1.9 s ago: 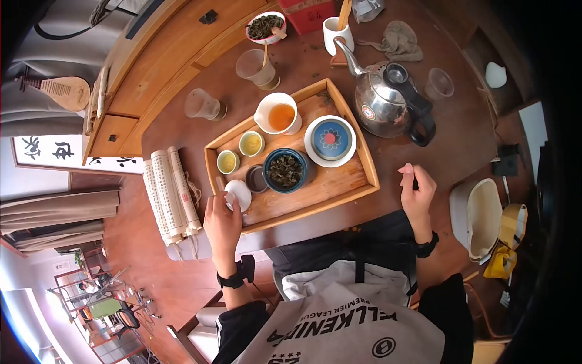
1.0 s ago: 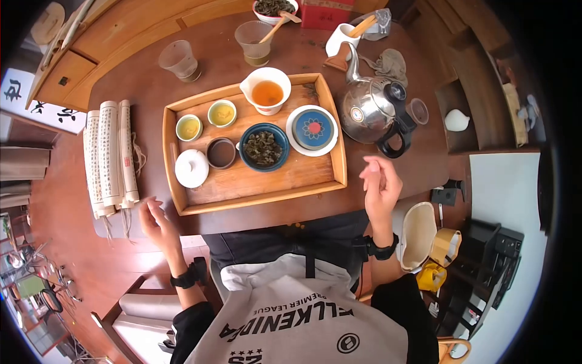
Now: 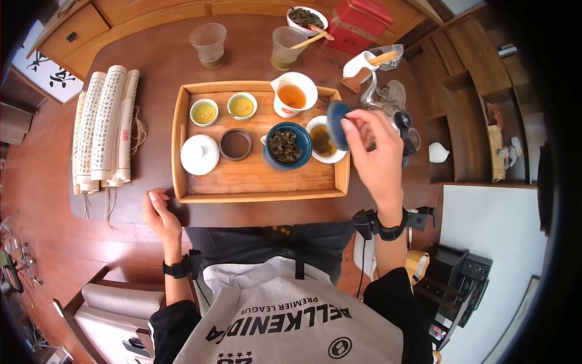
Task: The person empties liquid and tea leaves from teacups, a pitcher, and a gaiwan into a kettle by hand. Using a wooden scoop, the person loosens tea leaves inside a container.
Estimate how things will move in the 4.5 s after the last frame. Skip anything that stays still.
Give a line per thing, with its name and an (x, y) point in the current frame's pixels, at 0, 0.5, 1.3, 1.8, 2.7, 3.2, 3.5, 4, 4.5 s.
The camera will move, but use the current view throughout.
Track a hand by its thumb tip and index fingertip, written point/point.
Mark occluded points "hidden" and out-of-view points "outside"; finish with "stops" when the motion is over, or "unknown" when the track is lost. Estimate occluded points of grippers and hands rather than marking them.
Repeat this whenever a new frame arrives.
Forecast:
blue lid with red knob: (339, 126) (291, 145) (292, 141) (292, 142) (294, 139) (288, 145) stops
right hand: (345, 126)/(350, 118) (296, 148)/(297, 138) (300, 149)/(296, 136) (297, 151)/(294, 136) (301, 143)/(299, 131) (295, 150)/(292, 137) (294, 150)/(291, 137) (293, 149)/(298, 139) (288, 149)/(303, 140)

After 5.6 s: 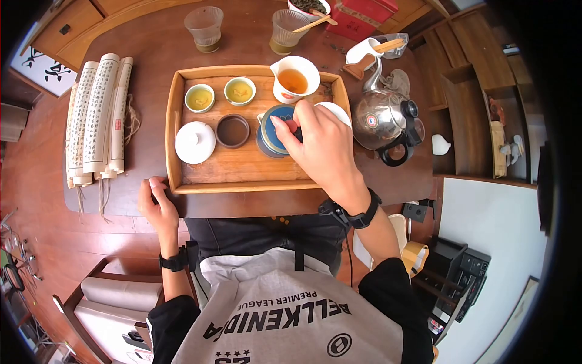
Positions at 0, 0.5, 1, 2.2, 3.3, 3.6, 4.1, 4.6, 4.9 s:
left hand: (152, 179)/(162, 180) (153, 179)/(162, 180) (153, 179)/(163, 180) (153, 179)/(163, 180) (154, 178)/(163, 181) (156, 178)/(163, 180) (192, 151)/(185, 137) (203, 141)/(195, 132) (199, 130)/(192, 125)
right hand: (279, 124)/(296, 116) (278, 125)/(300, 124) (277, 123)/(300, 129) (279, 126)/(302, 130) (369, 149)/(367, 161) (393, 170)/(382, 179) stops

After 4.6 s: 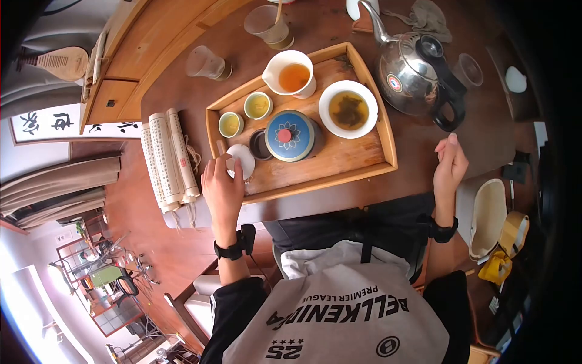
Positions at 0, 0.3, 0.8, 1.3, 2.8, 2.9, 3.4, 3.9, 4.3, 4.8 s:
white gaiwan lid: (240, 161) (226, 160) (293, 127) (352, 110) stops
left hand: (238, 163)/(230, 158) (221, 162)/(216, 159) (287, 135)/(284, 118) (355, 114)/(359, 101) (241, 175)/(219, 159) (246, 173)/(222, 154) (251, 171)/(229, 150) (254, 171)/(234, 151) stops

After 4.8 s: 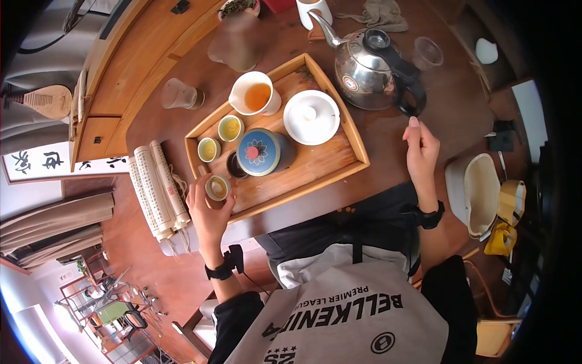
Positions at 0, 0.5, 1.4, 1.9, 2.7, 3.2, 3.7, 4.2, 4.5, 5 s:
pale green teacup: (217, 187) (219, 190) (222, 191) (222, 193) (223, 193) (210, 189) (209, 140) (300, 54) (341, 35) (377, 35)
left hand: (232, 193)/(213, 175) (232, 194)/(212, 176) (233, 197)/(215, 179) (234, 201)/(216, 182) (234, 201)/(216, 181) (222, 196)/(202, 177) (221, 150)/(202, 122) (307, 77)/(300, 31) (346, 57)/(347, 14) (374, 53)/(382, 14)

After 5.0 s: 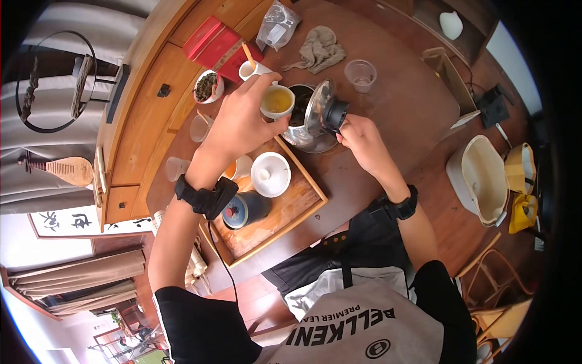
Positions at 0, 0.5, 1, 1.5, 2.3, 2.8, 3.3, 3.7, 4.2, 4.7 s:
pale green teacup: (277, 102) (282, 101) (282, 101) (283, 103) (201, 160) (210, 238) (222, 235) stops
left hand: (283, 117)/(279, 79) (288, 116)/(288, 77) (285, 118)/(290, 78) (277, 118)/(290, 84) (209, 176)/(194, 149) (216, 245)/(200, 232) (227, 241)/(208, 224) (206, 241)/(196, 227) (201, 245)/(198, 230) (207, 242)/(205, 225)
right hand: (340, 123)/(343, 138) (339, 123)/(342, 135) (339, 123)/(341, 136) (340, 122)/(343, 137) (343, 121)/(345, 139) (347, 112)/(340, 133) stops

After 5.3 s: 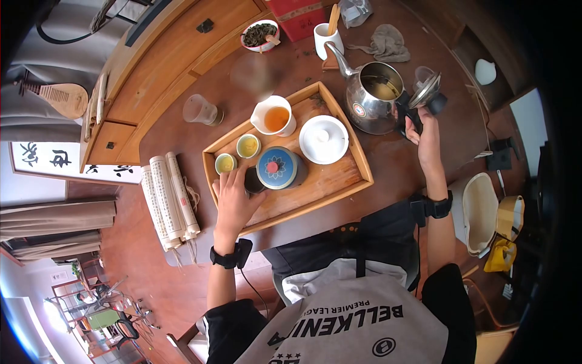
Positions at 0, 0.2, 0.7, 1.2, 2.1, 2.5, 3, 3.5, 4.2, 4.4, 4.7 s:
dark brown teacup: (254, 180) (253, 180) (232, 168) (243, 127) (367, 66) (378, 67) (381, 70) (378, 66) (228, 161) (241, 181) (256, 186)
steel kettle with hinged lid: (376, 97) (376, 98) (377, 98) (380, 98) (389, 99) (391, 97) (389, 97) (389, 98) (378, 99) stops
left hand: (265, 192)/(248, 165) (265, 192)/(250, 166) (245, 178)/(227, 156) (258, 143)/(241, 113) (366, 83)/(367, 49) (369, 81)/(382, 50) (366, 79)/(395, 53) (365, 82)/(383, 47) (238, 174)/(228, 143) (245, 195)/(238, 166) (258, 199)/(252, 173)
right hand: (420, 108)/(406, 117) (420, 108)/(406, 119) (419, 108)/(409, 124) (418, 110)/(410, 127) (417, 111)/(411, 130) (418, 111)/(412, 130) (418, 110)/(411, 129) (418, 112)/(412, 129) (419, 108)/(407, 125) stops

